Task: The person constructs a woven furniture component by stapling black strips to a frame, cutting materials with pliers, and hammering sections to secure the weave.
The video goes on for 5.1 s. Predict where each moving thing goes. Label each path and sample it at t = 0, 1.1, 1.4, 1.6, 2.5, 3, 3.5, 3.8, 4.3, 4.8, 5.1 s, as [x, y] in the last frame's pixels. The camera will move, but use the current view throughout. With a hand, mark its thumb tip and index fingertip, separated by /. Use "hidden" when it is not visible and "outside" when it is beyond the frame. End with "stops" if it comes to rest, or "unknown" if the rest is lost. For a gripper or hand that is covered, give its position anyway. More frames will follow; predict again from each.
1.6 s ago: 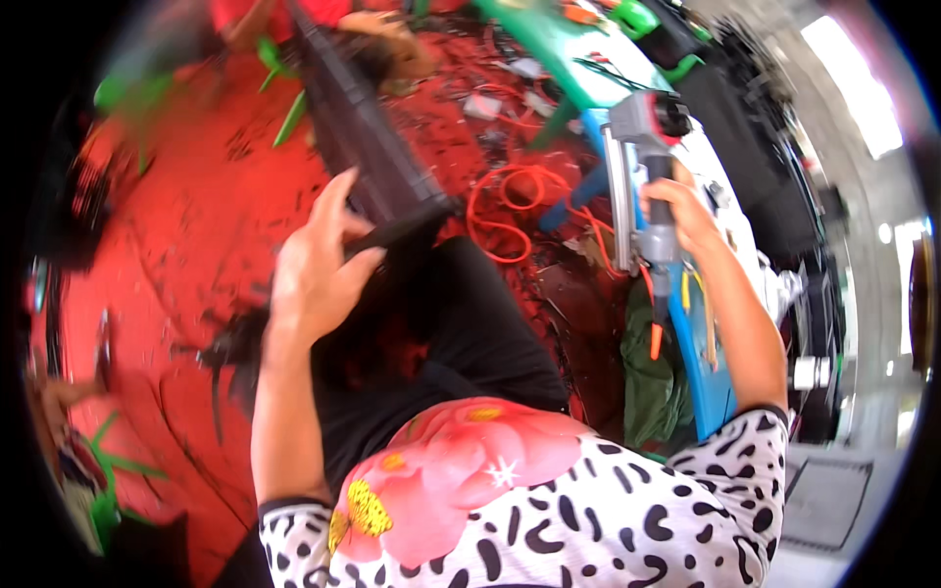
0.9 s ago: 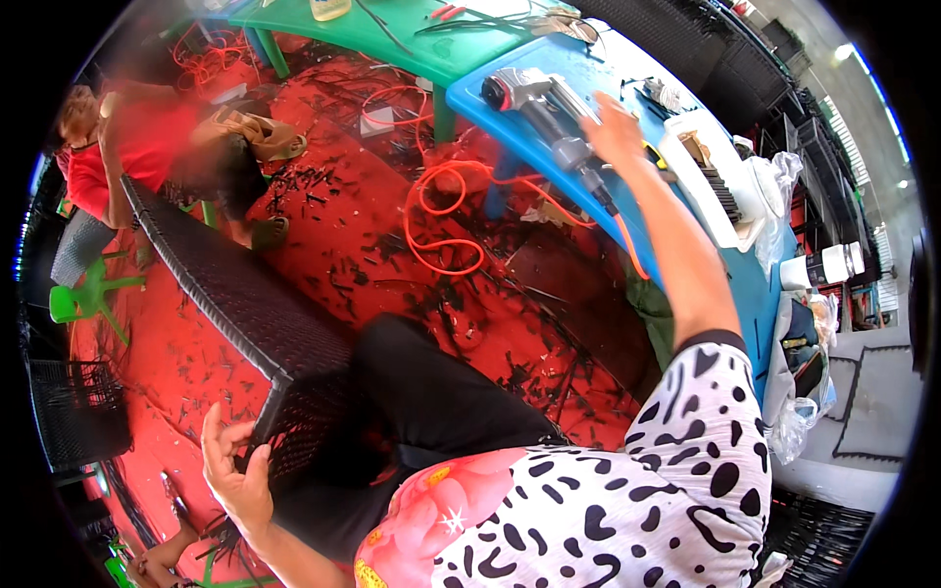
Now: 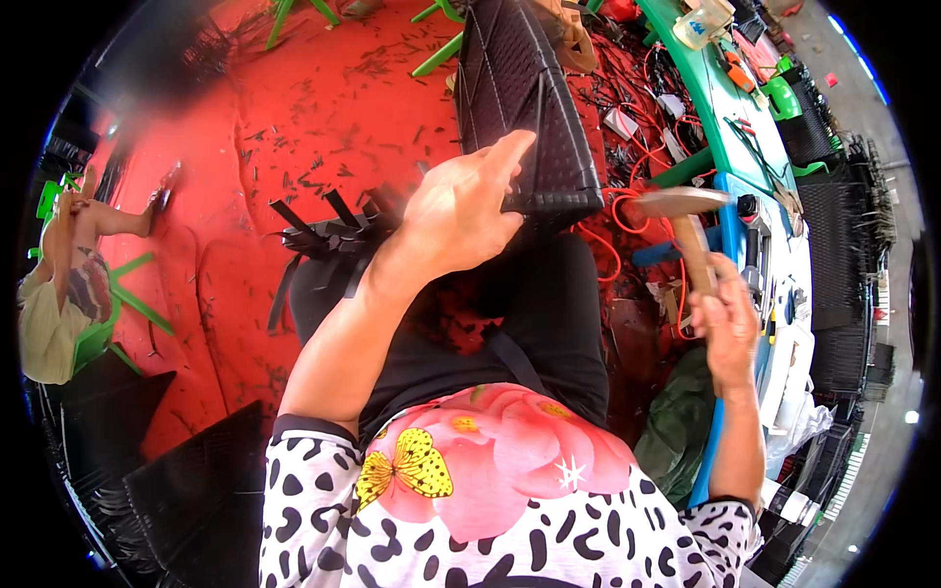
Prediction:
black woven furniture frame: [507, 125] [543, 162] [537, 202] [534, 197] [535, 192] [561, 183] [518, 159] [522, 151] stops
wooden-handled hammer: [694, 247] [693, 260] [756, 333] [757, 359] [755, 383] stops
metal blade tool with pink tag: hidden hidden [776, 413] [776, 413] [751, 441] [742, 451] [639, 272] [572, 228] [560, 210] [562, 227] [635, 187]
left hand: [505, 212]/[527, 130] [511, 211]/[531, 143] [484, 201]/[501, 176] [483, 199]/[501, 172] [471, 196]/[483, 170] [514, 213]/[524, 180] [511, 210]/[519, 184] [517, 207]/[526, 182] [514, 206]/[520, 184] stops
right hand: [711, 293]/[714, 256] [692, 303]/[700, 264] [739, 347]/[752, 334] [744, 372]/[756, 363] [760, 388]/[764, 383] [753, 431]/[762, 420] [648, 304]/[645, 286] [590, 265]/[595, 244] [570, 258]/[580, 237] [551, 251]/[561, 234] [660, 247]/[631, 234]

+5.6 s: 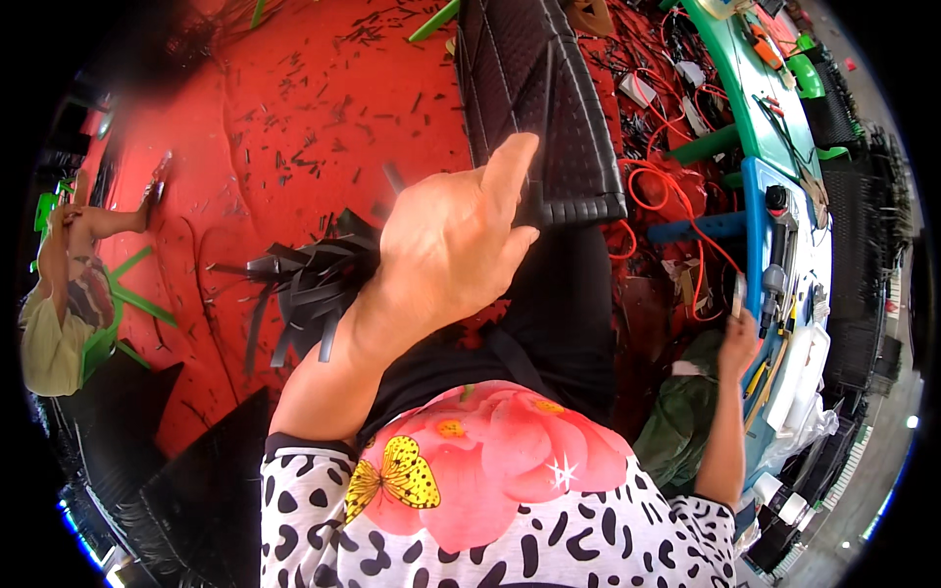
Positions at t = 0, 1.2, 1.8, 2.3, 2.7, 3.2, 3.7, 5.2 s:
black woven furniture frame: [541, 147] [502, 143] [508, 162] [508, 166] [527, 168] [514, 170] [559, 160] [521, 174]
black weaving strip: hidden hidden hidden hidden hidden [588, 327] [540, 225] [447, 205]
left hand: [511, 225]/[524, 143] [489, 248]/[508, 136] [480, 240]/[513, 149] [489, 244]/[522, 140] [487, 249]/[514, 138] [494, 247]/[519, 192] [517, 236]/[537, 197] [499, 204]/[504, 180]
right hand: [734, 316]/[741, 306] [557, 249]/[502, 171] [556, 299]/[564, 269] [558, 299]/[590, 281] [552, 302]/[588, 297] [552, 320]/[577, 302] [536, 275]/[546, 267] [763, 260]/[779, 243]

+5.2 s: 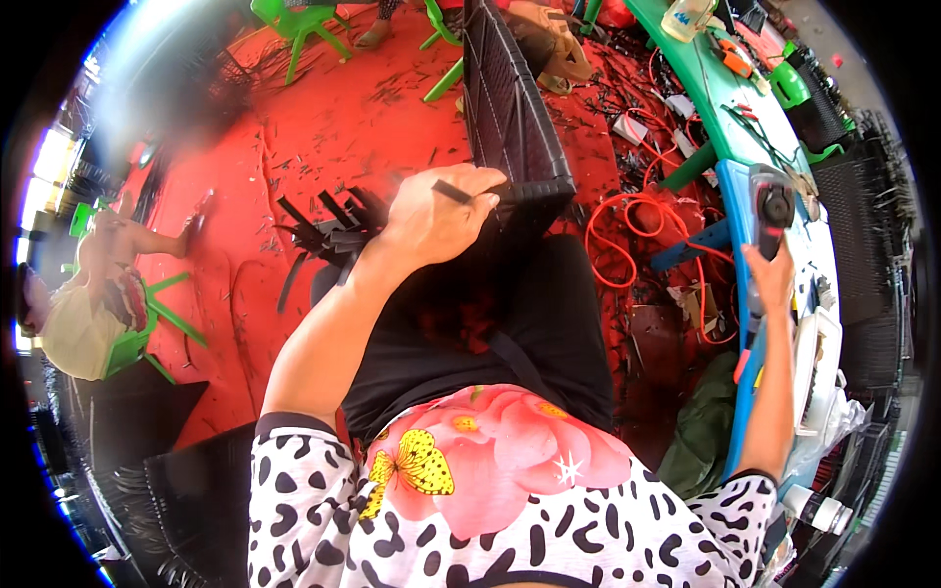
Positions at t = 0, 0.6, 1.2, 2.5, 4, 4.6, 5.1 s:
black woven furniture frame: [507, 169] [512, 151] [517, 152] [539, 169] [536, 170] [524, 162] [521, 158]
gray pneumatic staple gun: [770, 232] [583, 271] [593, 272] [776, 248] stops
metal blade tool with pink tag: hidden hidden hidden hidden hidden [787, 382] [660, 248]
black weaving strip: [456, 193] [504, 194] hidden [416, 214] [409, 201] [457, 209] [476, 168]
left hand: [492, 190]/[496, 175] [510, 179]/[491, 178] [508, 182]/[494, 180] [453, 190]/[461, 156] [455, 183]/[463, 160] [494, 189]/[501, 166] [507, 186]/[500, 184]
right hand: [747, 246]/[760, 229] [611, 314]/[596, 256] [626, 287]/[611, 252] [760, 243]/[776, 239] [784, 362]/[788, 359] [797, 363]/[802, 363] [675, 286]/[676, 244]

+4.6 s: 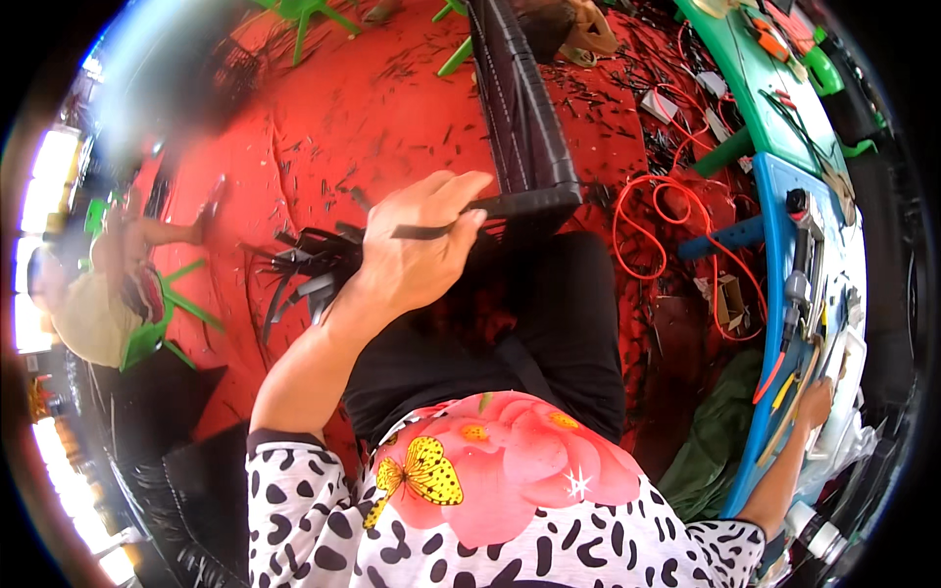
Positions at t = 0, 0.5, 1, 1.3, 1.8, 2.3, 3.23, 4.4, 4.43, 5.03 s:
metal blade tool with pink tag: [806, 394] [674, 269] [598, 236] [592, 235] [590, 234] [581, 229] [581, 234] [573, 234] [574, 234] [566, 225]
black weaving strip: [429, 231] [452, 178] [475, 139] [475, 137] [481, 138] [468, 136] [461, 201] [492, 230] [492, 226] [490, 212]
left hand: [472, 205]/[479, 176] [487, 199]/[482, 195] [500, 189]/[486, 200] [499, 189]/[483, 201] [499, 191]/[492, 200] [493, 191]/[483, 203] [487, 202]/[491, 188] [494, 206]/[461, 211] [495, 208]/[462, 214] [490, 196]/[461, 197]
right hand: [818, 376]/[822, 376] [688, 316]/[694, 266] [651, 285]/[632, 241] [652, 287]/[621, 246] [662, 282]/[613, 241] [658, 275]/[603, 229] [637, 286]/[606, 233] [612, 276]/[584, 229] [612, 277]/[585, 231] [602, 268]/[577, 220]

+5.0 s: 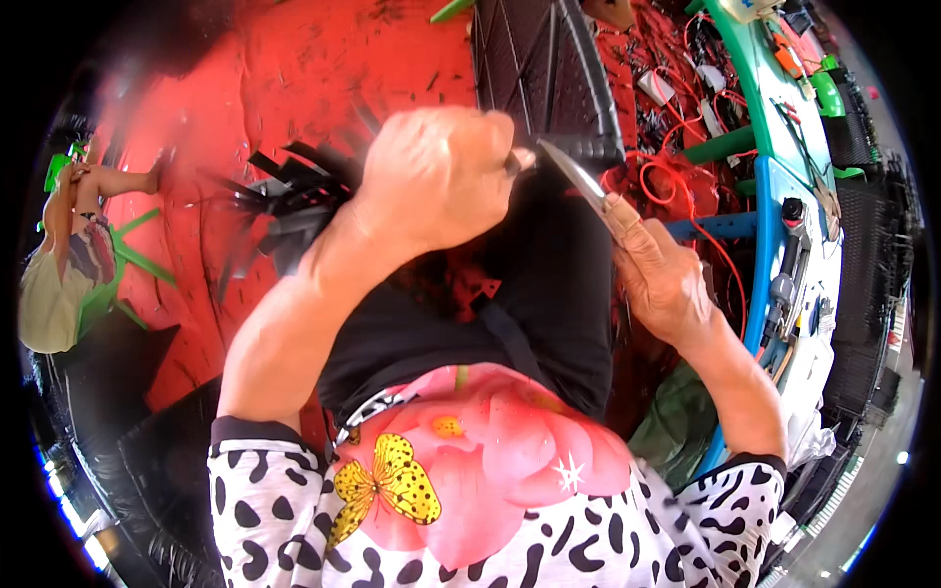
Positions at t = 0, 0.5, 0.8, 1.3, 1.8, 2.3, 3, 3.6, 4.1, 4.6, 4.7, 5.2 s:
black woven furniture frame: [532, 106] [535, 103] [533, 105] [534, 108] [527, 103] [527, 97] [518, 95] [539, 135] [554, 131] [520, 131] stops
metal blade tool with pink tag: [591, 191] [590, 181] [605, 192] [602, 176] [591, 176] [581, 187] [712, 205] [746, 373] [754, 435] stops
yellow-handled cutting pliers: hidden hidden hidden hidden hidden hidden hidden [802, 320] [802, 320] [788, 349] [771, 317] [574, 323]
black weaving strip: [513, 163] [518, 152] [511, 155] [515, 160] [506, 155] [498, 150] [491, 143] [414, 137] [405, 146] [514, 187] [541, 199] [541, 199]
left hand: [515, 145]/[481, 141] [511, 143]/[491, 132] [515, 143]/[492, 137] [515, 147]/[484, 148] [514, 141]/[482, 143] [516, 136]/[483, 135] [504, 137]/[471, 136] [476, 123]/[497, 97] [476, 129]/[490, 115] [555, 229]/[562, 229] [602, 341]/[633, 330] [622, 304]/[644, 280]
right hand: [620, 242]/[610, 188] [618, 237]/[608, 181] [637, 234]/[625, 176] [657, 231]/[633, 169] [623, 227]/[613, 171] [601, 211]/[601, 163] [694, 206]/[685, 162] [723, 372]/[741, 365] [752, 383]/[766, 383] [788, 373]/[794, 363] [764, 362]/[773, 348] [559, 386]/[673, 285]

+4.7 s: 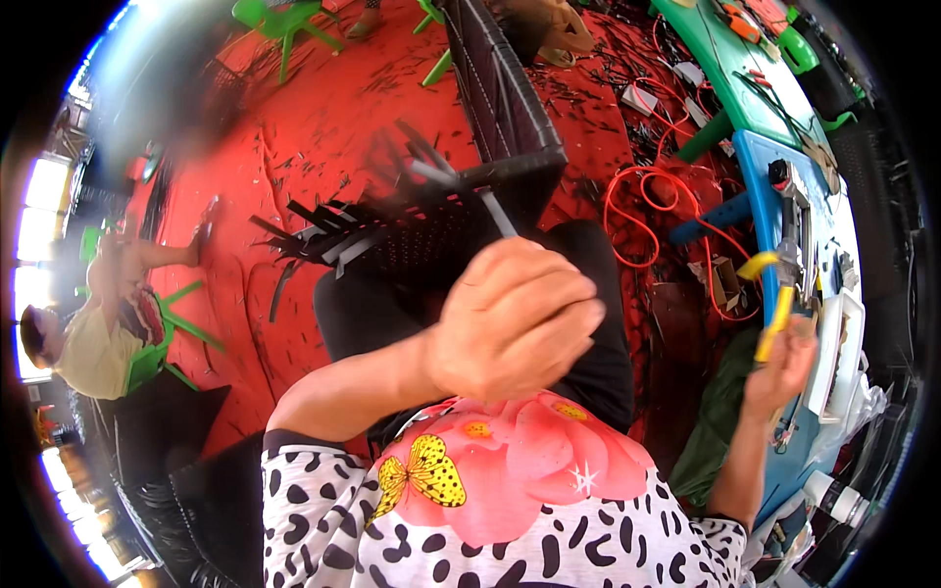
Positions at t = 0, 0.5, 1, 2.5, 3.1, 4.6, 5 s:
black woven furniture frame: [485, 173] [485, 173] [485, 173] [486, 156] [481, 171] [480, 140] [465, 136]
yellow-handled cutting pliers: [779, 287] [562, 319] [635, 278] [558, 185] [811, 300] hidden hidden
black weaving strip: [498, 215] [498, 215] hidden [491, 182] hidden hidden hidden
left hand: [578, 323]/[587, 299] [597, 291]/[608, 265] [554, 256]/[573, 194] [469, 206]/[505, 185] [528, 315]/[542, 306] [507, 202]/[481, 190] [501, 191]/[478, 177]
right hand: [781, 332]/[787, 316] [559, 377]/[626, 260] [587, 339]/[622, 238] [584, 174]/[566, 142] [799, 297]/[832, 287] [521, 158]/[537, 201] [457, 122]/[467, 118]

